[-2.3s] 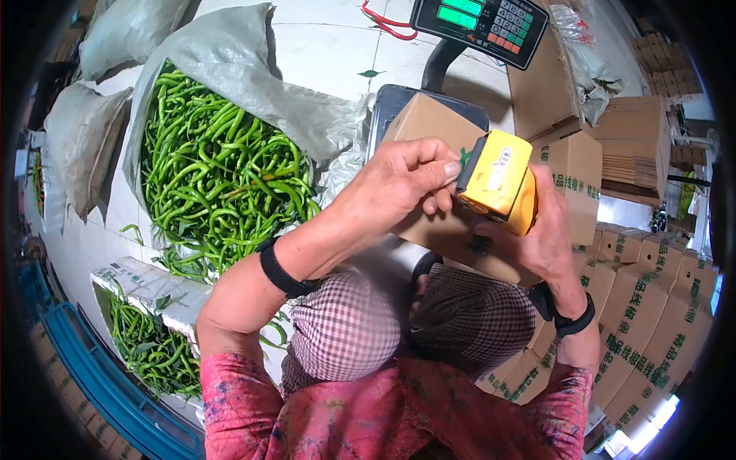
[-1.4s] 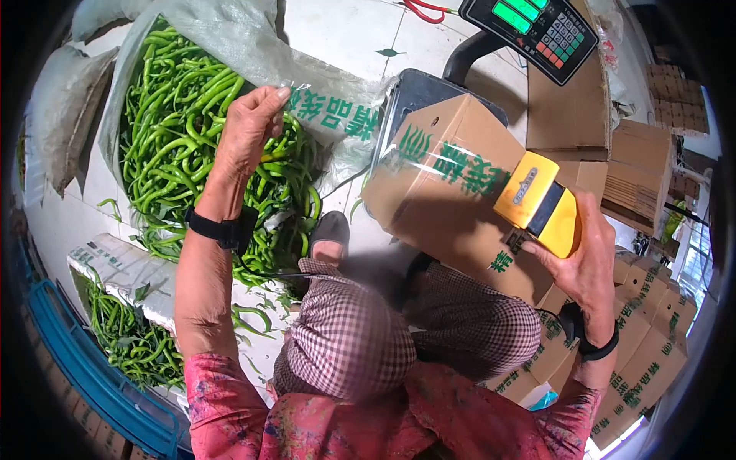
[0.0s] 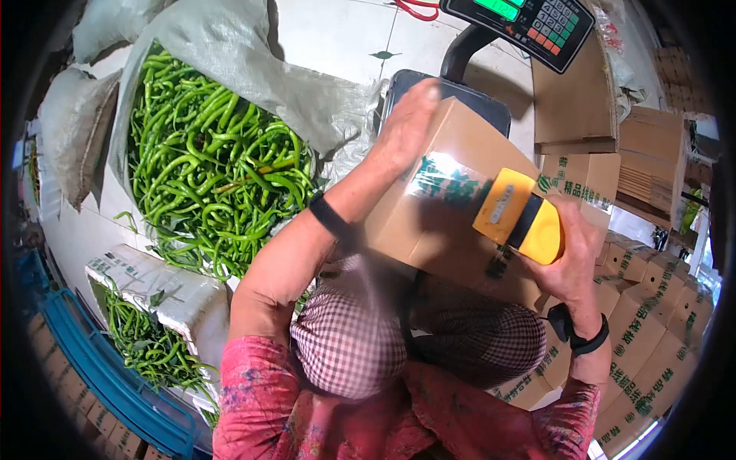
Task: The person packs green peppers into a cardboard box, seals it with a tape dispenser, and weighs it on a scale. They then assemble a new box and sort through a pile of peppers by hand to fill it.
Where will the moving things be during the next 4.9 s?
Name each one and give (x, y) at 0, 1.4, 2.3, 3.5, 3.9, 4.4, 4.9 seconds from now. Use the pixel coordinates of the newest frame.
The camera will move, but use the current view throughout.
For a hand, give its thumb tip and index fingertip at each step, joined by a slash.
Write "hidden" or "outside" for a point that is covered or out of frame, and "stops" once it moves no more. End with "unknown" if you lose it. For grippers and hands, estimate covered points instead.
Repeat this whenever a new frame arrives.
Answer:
yellow tape dispenser: (520, 216) (585, 286) (519, 264) (526, 260) (500, 282) hidden hidden
sealed cardboard box with green-printed tape: (454, 201) (525, 236) (496, 221) (466, 205) (497, 222) (480, 226) (601, 244)
left hand: (443, 98)/(444, 86) (485, 131)/(447, 78) (442, 83)/(395, 84) (405, 56)/(387, 64) (416, 82)/(399, 80) (393, 189)/(392, 170) (648, 247)/(652, 214)
right hand: (522, 241)/(544, 200) (578, 301)/(598, 282) (508, 276)/(532, 261) (504, 265)/(506, 256) (497, 298)/(503, 287) (496, 264)/(490, 247) (573, 313)/(572, 292)

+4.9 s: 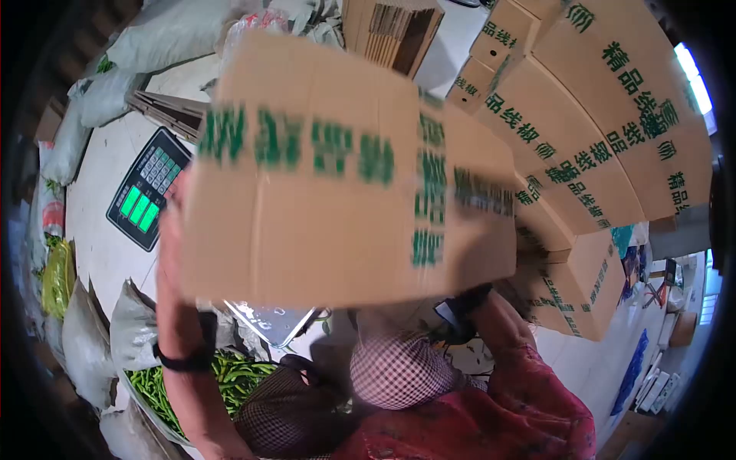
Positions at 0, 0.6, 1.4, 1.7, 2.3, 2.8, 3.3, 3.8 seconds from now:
sealed cardboard box with green-printed tape: (345, 178) (353, 125) (376, 93) (366, 88) (356, 94) (353, 84) (358, 89) (370, 95)
foldable brown cardboard box: hidden hidden (247, 82) (247, 82) (240, 90) (232, 77) (129, 91) (110, 182)
left hand: (214, 225)/(215, 188) (230, 56)/(248, 61) (342, 65)/(316, 44) (310, 122)/(286, 127) (257, 126)/(255, 125) (209, 97)/(206, 97) (78, 123)/(74, 102) (41, 268)/(35, 247)
right hand: (444, 220)/(422, 211) (404, 188)/(381, 184) (436, 176)/(408, 174) (392, 162)/(398, 111) (387, 136)/(383, 95) (392, 130)/(388, 89) (391, 126)/(375, 89) (412, 138)/(403, 99)

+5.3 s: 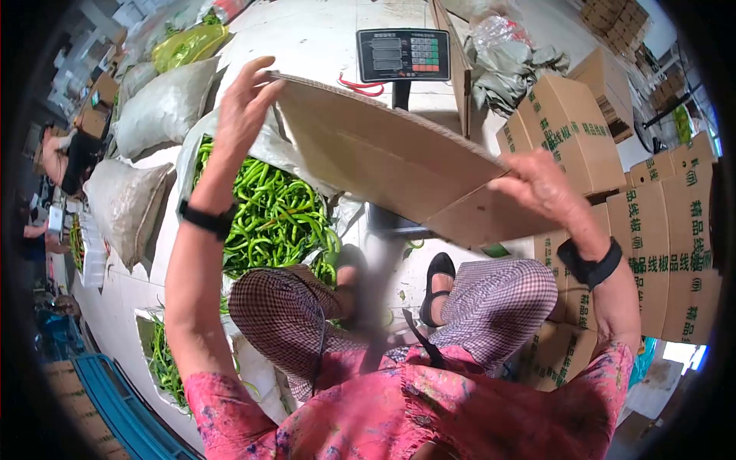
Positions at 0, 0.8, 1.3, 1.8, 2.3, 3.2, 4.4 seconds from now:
foldable brown cardboard box: (408, 161) (405, 188) (421, 207) (416, 215) (410, 200) (401, 195) (450, 178)
left hand: (283, 83)/(274, 61) (286, 111)/(279, 85) (365, 200)/(356, 191) (369, 181)/(375, 166) (344, 153)/(351, 138) (306, 133)/(312, 132) (375, 114)/(373, 111)
right hand: (497, 187)/(505, 172) (484, 169)/(496, 174) (451, 139)/(464, 134) (491, 275)/(496, 262) (414, 208)/(410, 182) (429, 239)/(431, 180) (532, 156)/(519, 157)

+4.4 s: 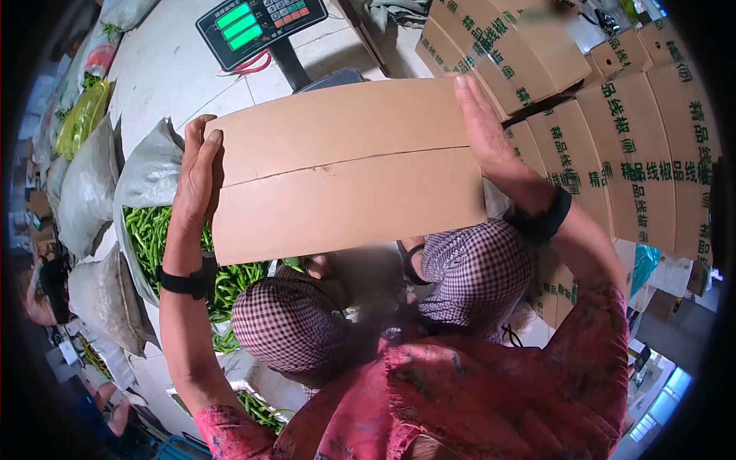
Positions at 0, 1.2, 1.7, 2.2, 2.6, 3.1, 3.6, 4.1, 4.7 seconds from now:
yellow tape dispenser: hidden (470, 286) (540, 221) (396, 131) (439, 55) (295, 131) (290, 147) (265, 164) (462, 125)
foldable brown cardboard box: (345, 167) (308, 167) (334, 161) (326, 166) (311, 165) (287, 172) (245, 210) stops
left hand: (217, 129)/(221, 119) (195, 141)/(194, 117) (196, 124)/(200, 117) (198, 128)/(199, 125) (198, 123)/(199, 123) (193, 127)/(193, 123) (205, 176)/(239, 187) (210, 172)/(227, 182) (218, 146)/(227, 168)
right hand: (463, 78)/(445, 80) (478, 296)/(483, 285) (559, 218)/(539, 215) (420, 66)/(393, 104) (480, 114)/(420, 61) (321, 192)/(301, 103) (305, 206)/(295, 134) (291, 215)/(274, 142) (463, 196)/(476, 101)

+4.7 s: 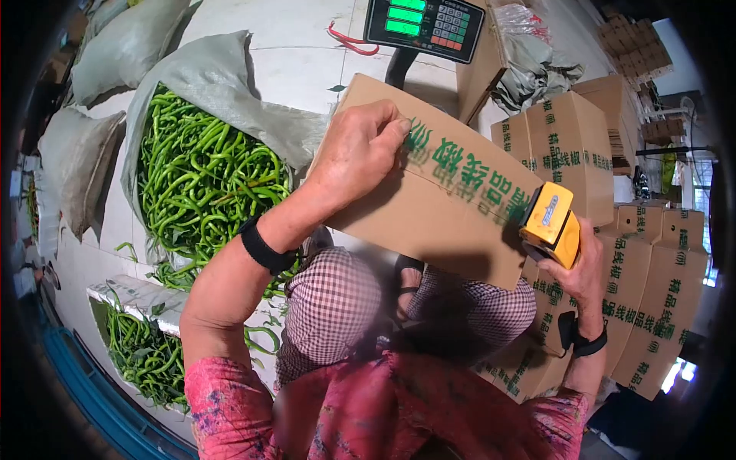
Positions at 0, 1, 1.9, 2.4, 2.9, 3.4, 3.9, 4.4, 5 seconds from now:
yellow tape dispenser: (552, 224) (454, 172) (405, 156) (404, 174) (417, 172) (562, 236) (548, 240) (524, 258) (514, 247)
foldable brown cardboard box: (425, 184) (425, 184) (425, 184) (373, 188) (386, 192) (511, 206) (534, 211) (540, 213) (538, 217)
left hand: (406, 121)/(393, 142) (259, 83)/(266, 92) (318, 135)/(316, 148) (327, 131)/(323, 118) (356, 95)/(342, 79) (379, 103)/(354, 64) (379, 101)/(354, 67) (386, 96)/(363, 61) (384, 105)/(369, 64)
right hand: (532, 265)/(564, 215) (455, 217)/(482, 162) (421, 199)/(441, 139) (418, 211)/(444, 164) (430, 212)/(452, 164) (557, 262)/(574, 228) (537, 262)/(555, 233) (518, 276)/(537, 260) (486, 249)/(489, 239)

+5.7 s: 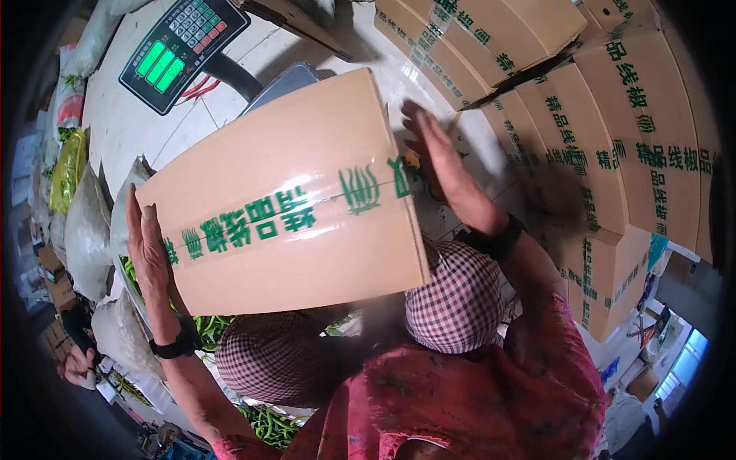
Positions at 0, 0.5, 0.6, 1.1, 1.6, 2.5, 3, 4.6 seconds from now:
foldable brown cardboard box: (282, 201) (281, 183) (283, 187) (311, 228) (212, 364) (247, 201) (261, 199) outside
left hand: (144, 207)/(133, 186) (145, 186)/(159, 183) (144, 187)/(163, 188) (119, 257)/(148, 233) (155, 293)/(150, 243) (211, 267)/(200, 241) (233, 239)/(213, 233) unknown
right hand: (418, 126)/(410, 105) (380, 182)/(382, 152) (389, 186)/(392, 160) (455, 100)/(442, 88) (315, 387)/(299, 397) (345, 116)/(339, 106) (324, 164)/(331, 141) (301, 432)/(303, 426)

